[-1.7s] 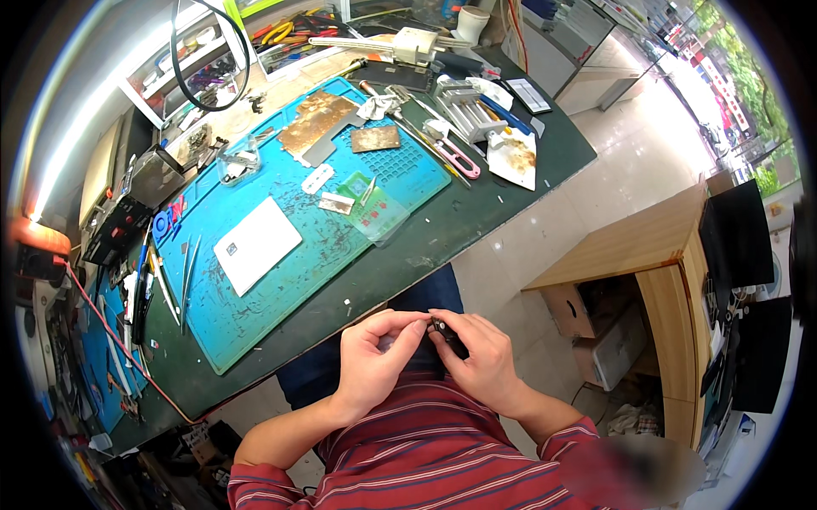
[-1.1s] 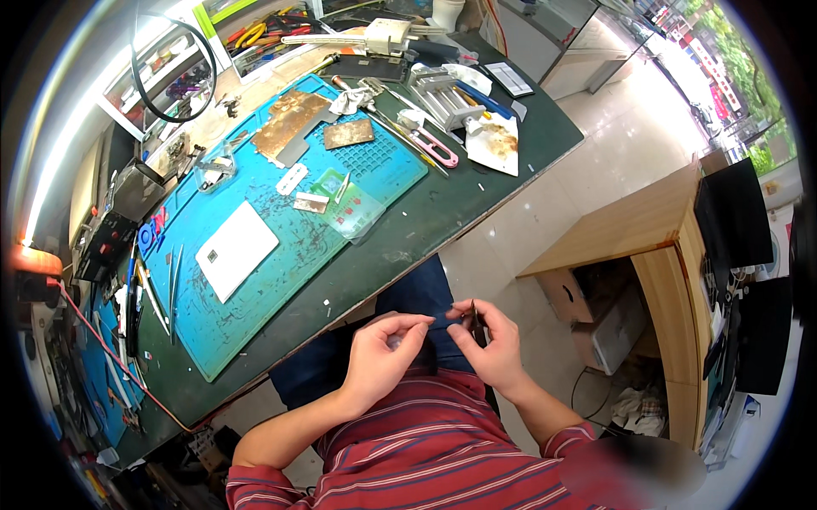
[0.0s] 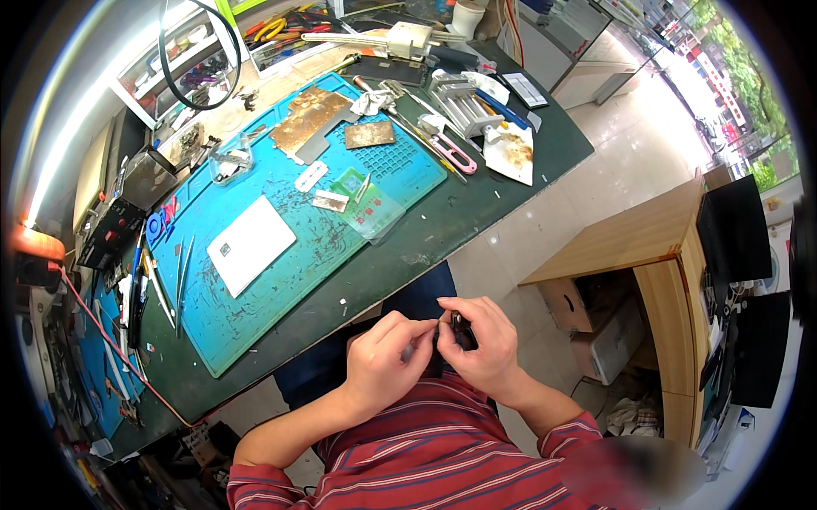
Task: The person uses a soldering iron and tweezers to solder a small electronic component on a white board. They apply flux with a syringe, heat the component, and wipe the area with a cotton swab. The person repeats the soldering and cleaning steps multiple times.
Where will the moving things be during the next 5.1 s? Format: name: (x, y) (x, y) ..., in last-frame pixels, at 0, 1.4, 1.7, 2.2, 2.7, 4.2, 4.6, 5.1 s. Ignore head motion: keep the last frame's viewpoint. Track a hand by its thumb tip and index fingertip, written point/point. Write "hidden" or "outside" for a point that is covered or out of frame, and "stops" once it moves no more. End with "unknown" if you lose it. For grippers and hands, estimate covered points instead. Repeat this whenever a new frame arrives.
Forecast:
small black cutters: (461, 330) (467, 337) (470, 331) (465, 335) (450, 332) hidden (412, 155) (412, 155)
orange spool of desoldering wick: (408, 351) (389, 351) (388, 355) (385, 354) (378, 346) (205, 274) (196, 266) (210, 275)
left hand: (429, 332)/(430, 323) (418, 338)/(424, 329) (415, 341)/(421, 331) (411, 341)/(415, 330) (411, 335)/(412, 329) (210, 259)/(214, 257) (197, 263)/(188, 249) (207, 267)/(202, 260)
right hand: (445, 327)/(444, 301) (438, 336)/(434, 307) (441, 331)/(438, 302) (433, 336)/(431, 304) (426, 336)/(418, 299) (137, 117)/(144, 80) unknown

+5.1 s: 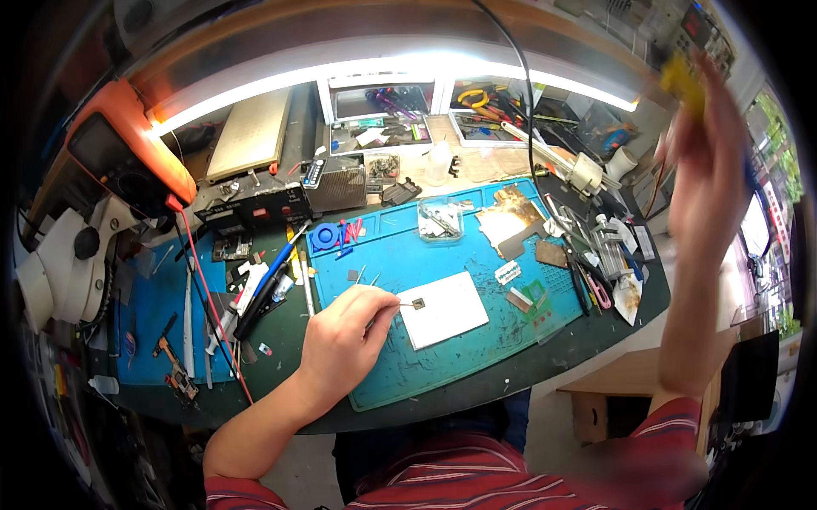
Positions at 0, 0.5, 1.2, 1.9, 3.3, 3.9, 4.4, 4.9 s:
orange spool of desoldering wick: (380, 315) (387, 333) (386, 354) hidden (358, 353) stops
blue and yellow soldering iron: (696, 99) (619, 278) outside hidden hidden outside stops
flux syringe with pink tip: (222, 328) (222, 328) (222, 328) (222, 328) (460, 361) (467, 335) (466, 331) (459, 329)
left hand: (386, 309)/(387, 302) (379, 336)/(377, 331) (382, 360)/(379, 355) (395, 352)/(389, 332) (456, 365)/(464, 362) (465, 339)/(494, 338) (470, 338)/(497, 338) unknown
right hand: (693, 103)/(659, 70) (601, 292)/(618, 259) outside (542, 7)/outside (485, 422)/(464, 390) (501, 375)/(474, 361) (503, 373)/(482, 358) (507, 368)/(487, 359)

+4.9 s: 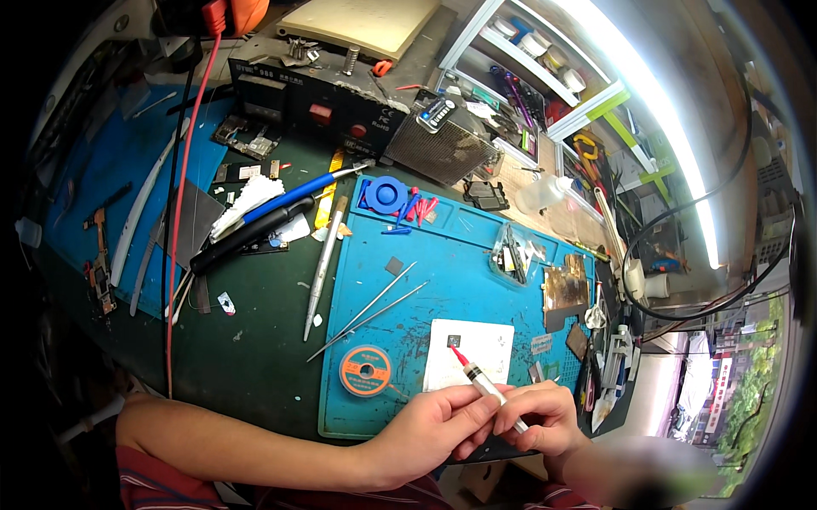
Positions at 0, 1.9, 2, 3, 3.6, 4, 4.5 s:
flux syringe with pink tip: (488, 388) (488, 383) (488, 382) (492, 379) (491, 390) (512, 375) (520, 357)
right hand: (519, 450)/(494, 426) (526, 440)/(495, 419) (526, 440)/(495, 419) (519, 436)/(498, 415) (528, 443)/(496, 422) (559, 415)/(515, 386) (565, 364)/(520, 351)

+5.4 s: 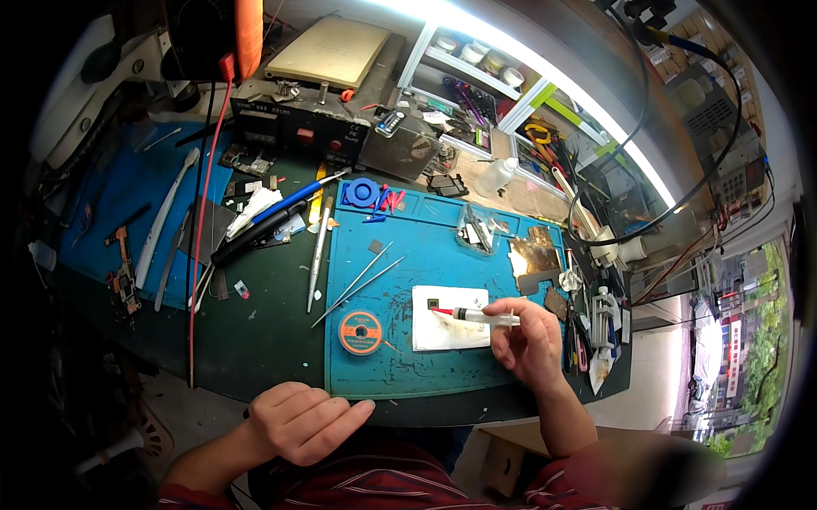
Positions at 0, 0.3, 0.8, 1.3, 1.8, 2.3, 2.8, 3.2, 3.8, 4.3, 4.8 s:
orange spool of desoldering wick: (360, 331) (360, 331) (360, 331) (343, 332) (327, 333) (357, 311) (382, 312) (400, 313) (420, 314) stops
blue and yellow soldering iron: (654, 36) (654, 36) (654, 36) (654, 36) (654, 36) (651, 34) (639, 303) (503, 367) (504, 375) (499, 379) (495, 378)
flux syringe with pink tip: (477, 316) (482, 317) (546, 255) (417, 244) (352, 214) stops
left hand: (347, 407)/(363, 408) (341, 405)/(359, 404) (357, 369)/(374, 337) (364, 360)/(373, 344) (322, 340)/(325, 323) (384, 313)/(384, 304) (403, 313)/(409, 307) (393, 313)/(404, 305) (390, 323)/(410, 310) stops
right hand: (524, 306)/(484, 309) (528, 309)/(490, 309) (544, 279)/(552, 251) (436, 273)/(434, 247) (384, 232)/(392, 208) (650, 14)/(643, 30) (646, 313)/(653, 273) (485, 377)/(505, 341) (493, 378)/(501, 353) (489, 380)/(494, 353) (486, 378)/(491, 351)

